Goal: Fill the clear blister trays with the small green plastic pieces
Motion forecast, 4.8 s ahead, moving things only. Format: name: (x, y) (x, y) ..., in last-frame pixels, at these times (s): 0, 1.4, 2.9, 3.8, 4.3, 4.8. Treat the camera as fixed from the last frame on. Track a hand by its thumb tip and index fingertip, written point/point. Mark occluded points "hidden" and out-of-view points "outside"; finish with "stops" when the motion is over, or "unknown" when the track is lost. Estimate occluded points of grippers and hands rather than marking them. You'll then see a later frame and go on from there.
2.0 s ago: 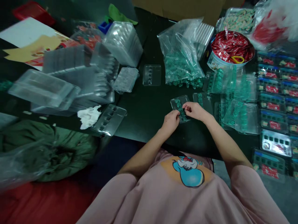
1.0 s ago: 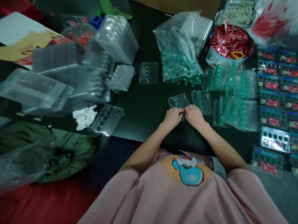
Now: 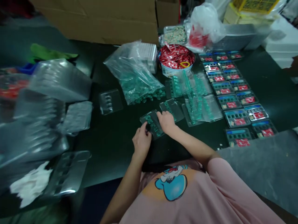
clear blister tray with green pieces: (153, 124) (178, 114) hidden hidden hidden hidden
clear blister tray: (110, 101) (110, 101) (151, 121) (155, 121) stops
small green plastic piece: hidden hidden hidden (152, 103) (148, 105) (151, 110)
left hand: (147, 132)/(146, 122) (177, 126)/(175, 120) (166, 122)/(166, 117) (152, 106)/(151, 102) (149, 108)/(149, 104) (150, 114)/(151, 108)

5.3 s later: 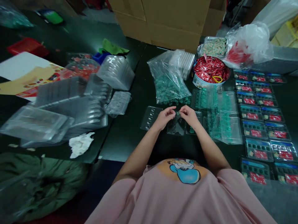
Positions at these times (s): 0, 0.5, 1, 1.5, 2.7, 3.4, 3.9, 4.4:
small green plastic piece: (178, 112) (177, 113) (176, 109) (180, 111) (177, 106) (176, 112) (177, 113) (177, 114)
left hand: (175, 116)/(177, 108) (176, 115)/(177, 111) (178, 111)/(179, 105) (177, 114)/(179, 111) (175, 108)/(175, 103) (175, 113)/(175, 109) (177, 115)/(176, 111) (177, 116)/(178, 112)
right hand: (179, 113)/(179, 113) (178, 115)/(177, 114) (177, 108)/(177, 109) (182, 110)/(181, 110) (177, 107)/(178, 108) (178, 110)/(177, 109) (176, 112)/(178, 111) (176, 113)/(178, 115)

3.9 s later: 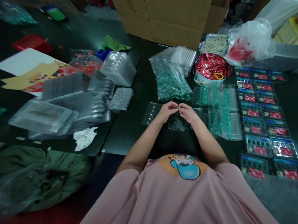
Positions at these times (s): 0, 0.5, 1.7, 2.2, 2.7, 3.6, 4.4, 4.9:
small green plastic piece: hidden hidden (189, 97) (179, 105) (178, 110) (178, 110) hidden hidden
left hand: (178, 110)/(177, 107) (178, 111)/(179, 108) (178, 115)/(179, 113) (178, 108)/(178, 104) (177, 110)/(178, 107) (177, 111)/(178, 108) (177, 118)/(178, 117) (178, 118)/(178, 116)
right hand: (177, 108)/(179, 107) (177, 109)/(179, 111) (190, 102)/(187, 98) (179, 109)/(179, 104) (177, 112)/(181, 107) (179, 108)/(183, 108) (187, 105)/(185, 104) (187, 104)/(185, 100)

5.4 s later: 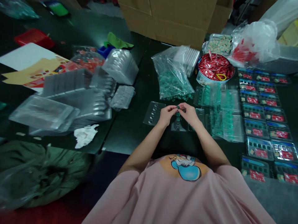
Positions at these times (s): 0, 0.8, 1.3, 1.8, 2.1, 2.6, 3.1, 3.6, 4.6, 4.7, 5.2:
small green plastic piece: (178, 108) (177, 111) (176, 110) (178, 111) (178, 109) (175, 112) (175, 113) (177, 113) (177, 112) (178, 113) (179, 121)
left hand: (178, 109)/(177, 108) (175, 113)/(175, 112) (174, 113)/(175, 113) (176, 114)/(176, 114) (177, 111)/(176, 110) (173, 113)/(174, 112) (177, 112)/(173, 111) (177, 114)/(173, 113) (174, 112)/(173, 110) (176, 114)/(175, 111) (176, 123)/(178, 121)
right hand: (179, 111)/(178, 107) (179, 111)/(179, 110) (178, 112)/(178, 109) (182, 110)/(182, 109) (181, 110)/(180, 107) (177, 115)/(177, 115) (176, 111)/(175, 111) (177, 113)/(180, 111) (180, 112)/(183, 111) (181, 113)/(183, 112) (182, 123)/(181, 122)

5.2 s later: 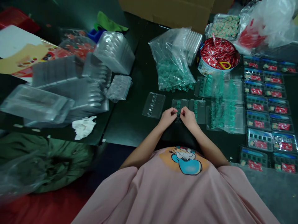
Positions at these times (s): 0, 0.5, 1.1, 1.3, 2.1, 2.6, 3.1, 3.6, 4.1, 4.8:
small green plastic piece: hidden hidden hidden hidden (189, 89) (177, 101) (177, 104) (175, 108) (179, 110) (178, 108)
left hand: (176, 115)/(178, 113) (175, 116)/(178, 115) (174, 115)/(179, 115) (176, 115)/(179, 113) (182, 115)/(181, 114) (177, 104)/(176, 103) (175, 107)/(176, 105) (174, 107)/(171, 105) (178, 112)/(177, 109) (179, 110)/(178, 105)
right hand: (182, 114)/(181, 114) (182, 115)/(180, 115) (182, 115)/(179, 114) (182, 115)/(179, 115) (190, 93)/(189, 88) (178, 104)/(177, 101) (180, 106)/(178, 103) (180, 109)/(175, 109) (178, 110)/(179, 112) (180, 107)/(182, 108)

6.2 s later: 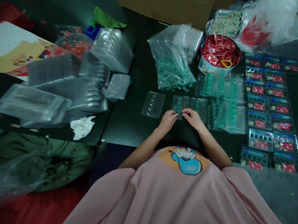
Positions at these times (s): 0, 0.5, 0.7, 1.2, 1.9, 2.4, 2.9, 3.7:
clear blister tray: (181, 107) (180, 107) (180, 106) (180, 113) (182, 125) (203, 114) stops
clear blister tray: (153, 105) (153, 105) (153, 105) (153, 105) (152, 104) (173, 111) (176, 111) (176, 112)
left hand: (177, 117)/(179, 115) (177, 117)/(178, 116) (177, 117)/(180, 116) (182, 127)/(183, 124) (160, 114)/(164, 110) (180, 121)/(184, 120) (184, 118)/(186, 116) (165, 93)/(161, 89)
right hand: (183, 114)/(182, 113) (186, 113)/(183, 111) (185, 114)/(182, 112) (182, 104)/(179, 102) (184, 110)/(181, 113) (205, 100)/(203, 101) (186, 93)/(184, 90) (188, 74)/(193, 69)

